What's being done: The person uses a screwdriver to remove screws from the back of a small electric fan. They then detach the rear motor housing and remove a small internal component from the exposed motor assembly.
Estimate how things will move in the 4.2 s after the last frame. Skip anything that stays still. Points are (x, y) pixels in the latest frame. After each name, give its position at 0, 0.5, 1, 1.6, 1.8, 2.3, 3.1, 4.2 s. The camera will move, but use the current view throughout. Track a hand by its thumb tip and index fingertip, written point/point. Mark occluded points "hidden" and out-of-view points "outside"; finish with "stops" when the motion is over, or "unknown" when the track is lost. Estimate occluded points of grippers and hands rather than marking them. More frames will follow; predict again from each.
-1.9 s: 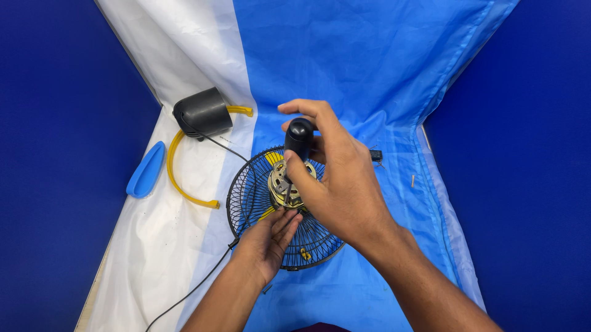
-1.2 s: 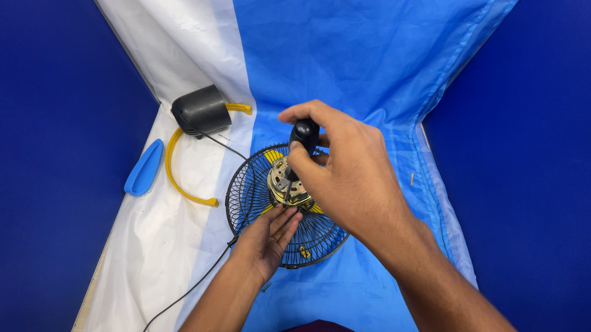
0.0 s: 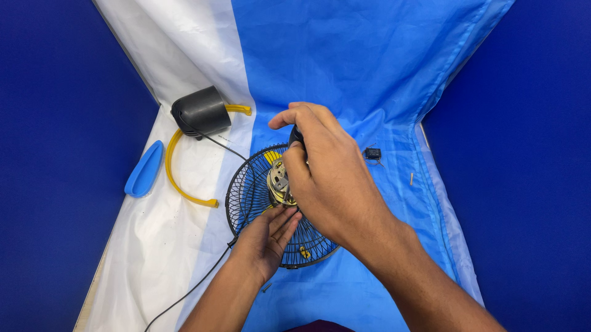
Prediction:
black-handled screwdriver: (295, 136) (297, 142) (293, 145) (293, 147) (296, 150) (298, 149) hidden hidden
right hand: (294, 143)/(278, 120) (288, 136)/(282, 118) (289, 149)/(275, 127) (290, 146)/(274, 120) (283, 149)/(275, 134) (289, 137)/(281, 101) (295, 199)/(286, 183) (290, 205)/(289, 196)

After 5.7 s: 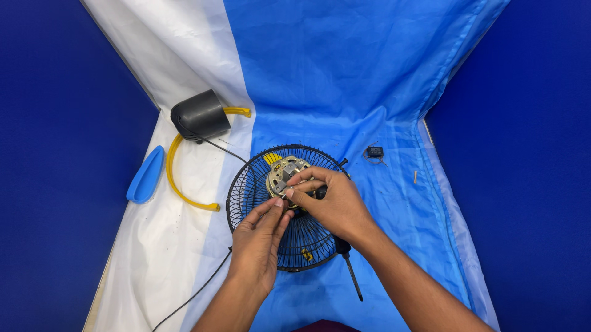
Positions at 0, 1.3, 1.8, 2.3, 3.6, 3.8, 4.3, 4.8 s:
black-handled screwdriver: (344, 249) (357, 239) (368, 226) (375, 226) (374, 233) (376, 236) (383, 247) (383, 246)
long brass bolt: (284, 196) (293, 187) (301, 176) (308, 173) (312, 184) (312, 187) (313, 200) (314, 200)
left hand: (278, 205)/(281, 201) (286, 188)/(291, 185) (294, 176)/(303, 183) (302, 174)/(304, 173) (307, 188)/(310, 183) (307, 187)/(306, 186) (307, 196)/(310, 200) (311, 204)/(310, 196)
right hand: (289, 194)/(290, 186) (299, 189)/(304, 185) (309, 178)/(313, 171) (313, 175)/(318, 175) (316, 186)/(319, 186) (317, 189)/(321, 186) (319, 203)/(321, 199) (320, 202)/(324, 201)

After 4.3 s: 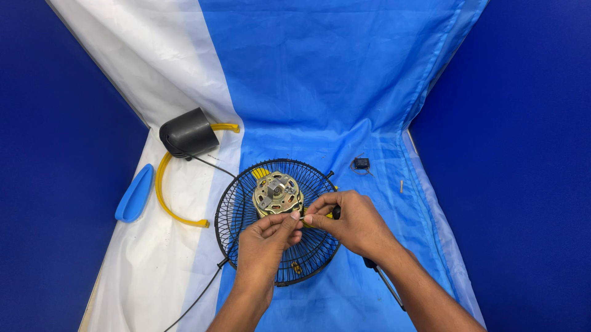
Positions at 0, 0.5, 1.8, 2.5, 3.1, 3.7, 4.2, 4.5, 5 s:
black-handled screwdriver: (371, 263) (372, 262) (371, 263) (373, 262) (372, 263) (374, 267) (376, 281) (375, 286) (376, 292)
long brass bolt: (302, 218) (302, 217) (301, 216) (302, 219) (305, 220) (307, 227) (306, 237) (306, 242) (304, 255)
left hand: (296, 214)/(299, 218) (300, 222)/(299, 213) (295, 215)/(302, 218) (296, 215)/(305, 221) (301, 220)/(303, 219) (302, 229)/(305, 227) (307, 243)/(302, 238) (307, 248)/(300, 242) (303, 260)/(300, 253)
right hand: (307, 221)/(310, 216) (309, 219)/(312, 218) (310, 219)/(312, 217) (310, 219)/(312, 216) (312, 219)/(314, 215) (311, 225)/(313, 218) (312, 237)/(314, 230) (314, 242)/(317, 236) (314, 252)/(314, 244)

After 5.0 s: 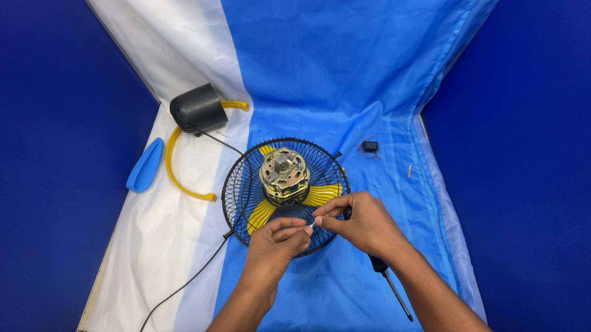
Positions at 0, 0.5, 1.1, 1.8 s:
black-handled screwdriver: (380, 265) (392, 277) hidden hidden
long brass bolt: (309, 226) (280, 232) (261, 224) (257, 207)
small metal nut: (314, 223) (333, 237) (360, 240) (376, 239)
left hand: (309, 230)/(305, 224) (281, 232)/(282, 226) (268, 224)/(269, 218) (262, 206)/(262, 201)
right hand: (320, 223)/(320, 216) (339, 234)/(344, 231) (362, 235)/(364, 230) (370, 229)/(374, 224)

